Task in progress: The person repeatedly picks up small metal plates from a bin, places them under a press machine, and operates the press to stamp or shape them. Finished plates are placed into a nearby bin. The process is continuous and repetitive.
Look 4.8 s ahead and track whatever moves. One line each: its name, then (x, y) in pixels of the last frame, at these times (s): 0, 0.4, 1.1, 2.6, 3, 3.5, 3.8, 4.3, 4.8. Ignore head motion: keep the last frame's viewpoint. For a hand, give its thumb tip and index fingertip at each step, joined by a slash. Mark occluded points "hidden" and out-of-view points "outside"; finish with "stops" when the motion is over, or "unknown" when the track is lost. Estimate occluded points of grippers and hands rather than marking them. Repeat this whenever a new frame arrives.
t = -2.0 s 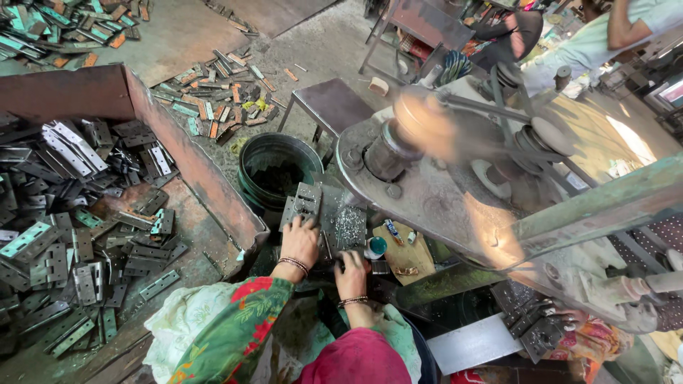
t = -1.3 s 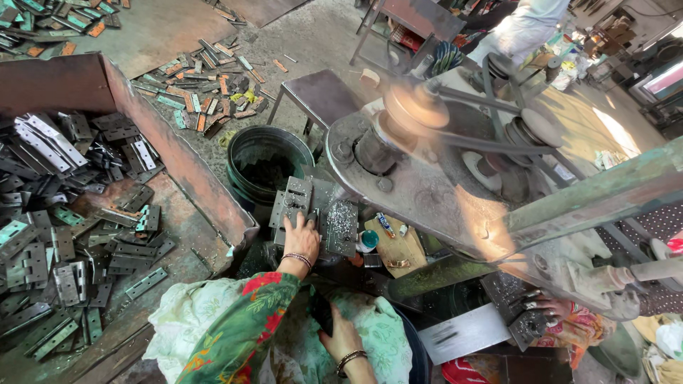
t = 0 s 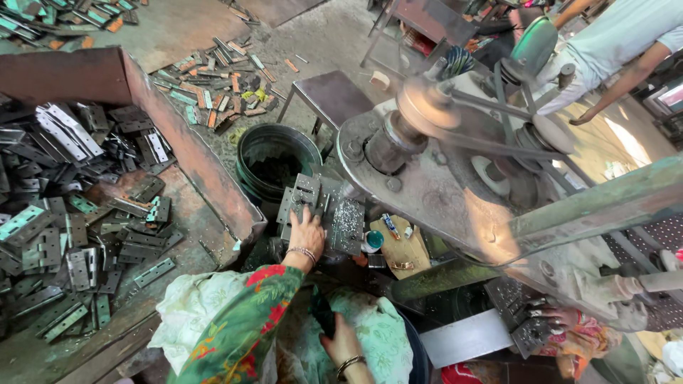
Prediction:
dark wrapped press lever handle: (323, 315) (315, 329) (325, 312) (322, 312) (321, 312) (321, 314) (309, 324) (321, 320) (321, 320)
steel hinge plate: (154, 273) (154, 273) hidden (222, 221) (326, 230) (327, 222) (326, 201) stops
left hand: (324, 233)/(317, 228) (326, 232)/(320, 224) (176, 273)/(175, 267) (233, 226)/(219, 208) (321, 263)/(323, 251) (316, 243)/(312, 237) (317, 240)/(313, 233) (320, 233)/(318, 226) (322, 233)/(315, 229)
right hand: (321, 336)/(335, 313) (311, 345)/(326, 320) (325, 330)/(338, 312) (321, 333)/(335, 311) (321, 334)/(335, 310) (320, 337)/(338, 313) (308, 347)/(326, 320) (321, 341)/(334, 319) (319, 339)/(333, 317)

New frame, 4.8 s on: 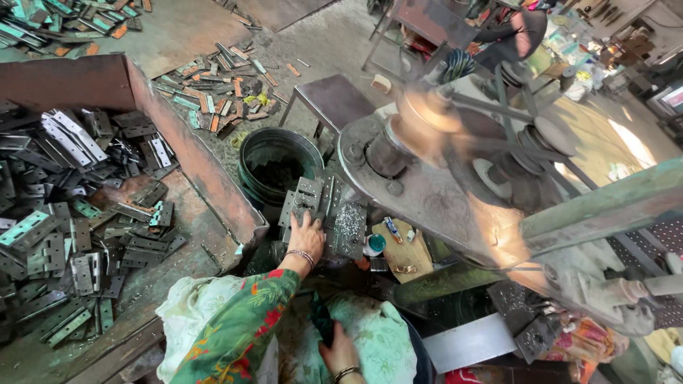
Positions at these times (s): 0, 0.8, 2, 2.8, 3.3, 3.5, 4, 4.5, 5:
steel hinge plate: (331, 198) (328, 209) (342, 243) (323, 220) (324, 216) (322, 212) (320, 208) (317, 198) (321, 209)
right hand: (320, 339)/(334, 317) (317, 342)/(331, 321) (353, 248)/(358, 242) (322, 331)/(335, 302) (313, 339)/(330, 309) (321, 339)/(335, 311) (313, 338)/(328, 312) (307, 342)/(321, 319) (317, 342)/(331, 317)

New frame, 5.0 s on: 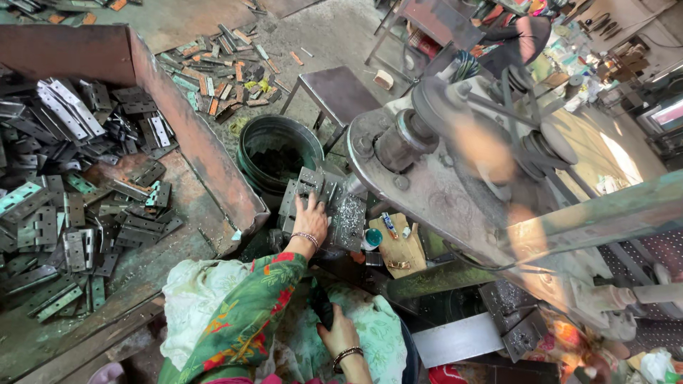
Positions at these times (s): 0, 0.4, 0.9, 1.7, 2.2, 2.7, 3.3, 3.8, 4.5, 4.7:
dark wrapped press lever handle: (321, 304) (312, 315) (330, 292) (340, 291) (336, 292) (332, 292) (329, 291) (329, 295) (326, 293) (320, 303)
steel hinge plate: (332, 195) (330, 197) (251, 175) (158, 216) (102, 242) stops
steel hinge plate: hidden hidden hidden hidden hidden (214, 184) (331, 204) (336, 202) (333, 189) (333, 184)
left hand: (328, 217)/(321, 211) (330, 219)/(321, 212) (266, 187)/(263, 173) (116, 243)/(94, 232) (93, 245)/(74, 235) (210, 189)/(198, 172) (325, 225)/(323, 217) stops
right hand: (320, 325)/(334, 302) (306, 333)/(324, 309) (329, 311)/(342, 291) (340, 308)/(351, 289) (336, 309)/(348, 290) (331, 312)/(345, 292) (326, 312)/(340, 292) (326, 318)/(342, 297) (325, 316)/(338, 300) (315, 321)/(332, 302)

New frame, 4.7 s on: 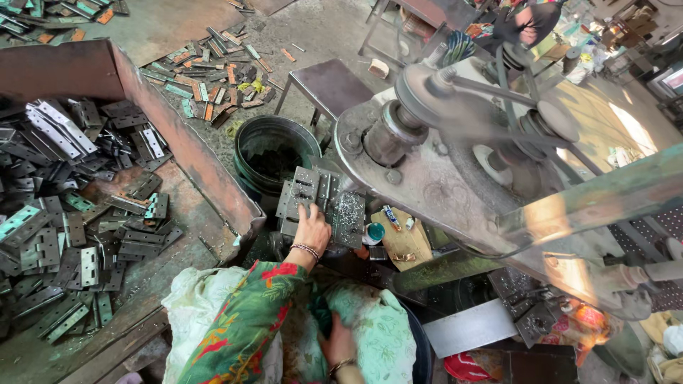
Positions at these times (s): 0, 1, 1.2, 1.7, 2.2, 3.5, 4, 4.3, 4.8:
steel hinge plate: (327, 191) (329, 185) (330, 186) (328, 202) (319, 225) (354, 228) (347, 240) (323, 225) (325, 217)
left hand: (324, 233)/(320, 227) (321, 229)/(319, 223) (323, 226)/(318, 220) (323, 226)/(317, 221) (315, 248)/(312, 242) (332, 232)/(340, 227) (322, 240)/(321, 233) (310, 226)/(315, 217) (322, 236)/(316, 233)
right hand: (317, 332)/(333, 311) (317, 333)/(333, 310) (325, 328)/(337, 307) (318, 328)/(333, 312) (328, 325)/(341, 306) (369, 243)/(373, 238) (358, 247)/(362, 239) (326, 267)/(321, 251) (324, 332)/(338, 297)

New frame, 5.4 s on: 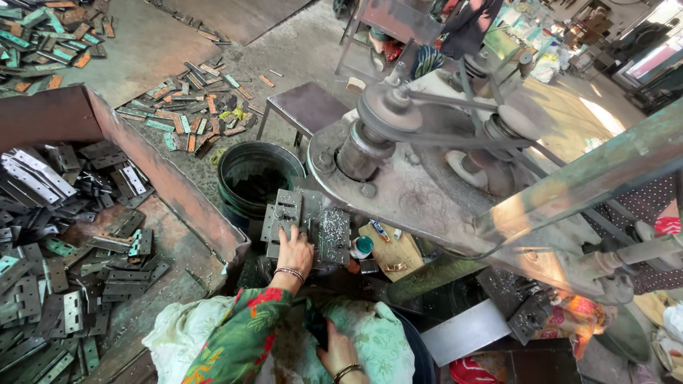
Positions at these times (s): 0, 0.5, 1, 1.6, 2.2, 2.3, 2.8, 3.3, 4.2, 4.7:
dark wrapped press lever handle: (317, 324) (314, 327) (313, 332) (319, 327) (325, 324) (328, 314) (330, 314) (329, 317) (324, 317) (319, 310)
steel hinge plate: (312, 226) (314, 220) (313, 216) (312, 211) (292, 209) (262, 206) (108, 276) hidden hidden hidden
steel hinge plate: hidden hidden hidden hidden hidden hidden hidden (128, 246) (317, 241) (309, 220)
left hand: (312, 247)/(303, 247) (313, 247)/(308, 245) (312, 237)/(307, 234) (310, 240)/(305, 235) (300, 226)/(298, 209) (274, 222)/(266, 206) (119, 288)/(100, 279) (129, 262)/(123, 251) (316, 259)/(310, 248) (315, 255)/(307, 250)
right hand: (319, 351)/(331, 318) (315, 350)/(329, 321) (313, 353)/(328, 324) (320, 349)/(331, 322) (323, 341)/(335, 318) (330, 335)/(341, 313) (330, 333)/(341, 307) (330, 337)/(340, 314) (325, 341)/(338, 317) (320, 333)/(335, 304)

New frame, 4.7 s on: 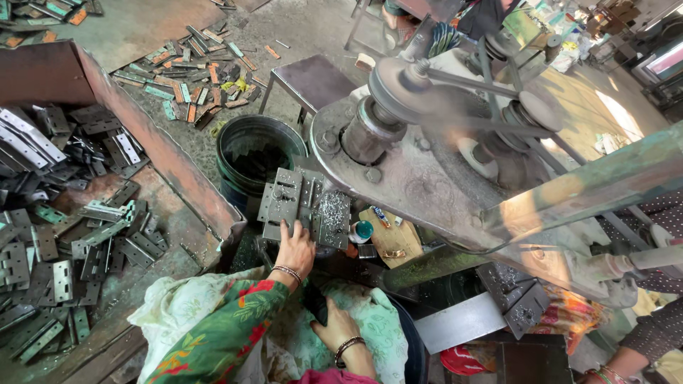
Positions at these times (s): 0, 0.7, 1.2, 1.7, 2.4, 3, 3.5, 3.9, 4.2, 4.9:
dark wrapped press lever handle: (314, 302) (306, 323) (311, 323) (315, 315) (312, 321) (317, 310) (318, 315) (318, 315) (314, 307) (317, 324)
steel hinge plate: (308, 211) (315, 199) (316, 193) (312, 195) (317, 197) (305, 239) (337, 248) (312, 230) (313, 224) (317, 214)
left hand: (313, 246)/(305, 242) (313, 238)/(306, 234) (311, 229)/(308, 225) (307, 235)/(303, 229) (310, 225)/(306, 219) (299, 265)/(300, 252) (314, 241)/(315, 233) (311, 239)/(307, 233) (311, 247)/(308, 242) (312, 237)/(309, 231)
right hand: (314, 325)/(330, 297) (304, 347)/(320, 319) (310, 343)/(326, 319) (315, 337)/(328, 314) (311, 342)/(326, 319) (317, 334)/(331, 309) (339, 260)/(346, 249) (317, 270)/(316, 249) (316, 324)/(325, 297) (315, 342)/(329, 313)

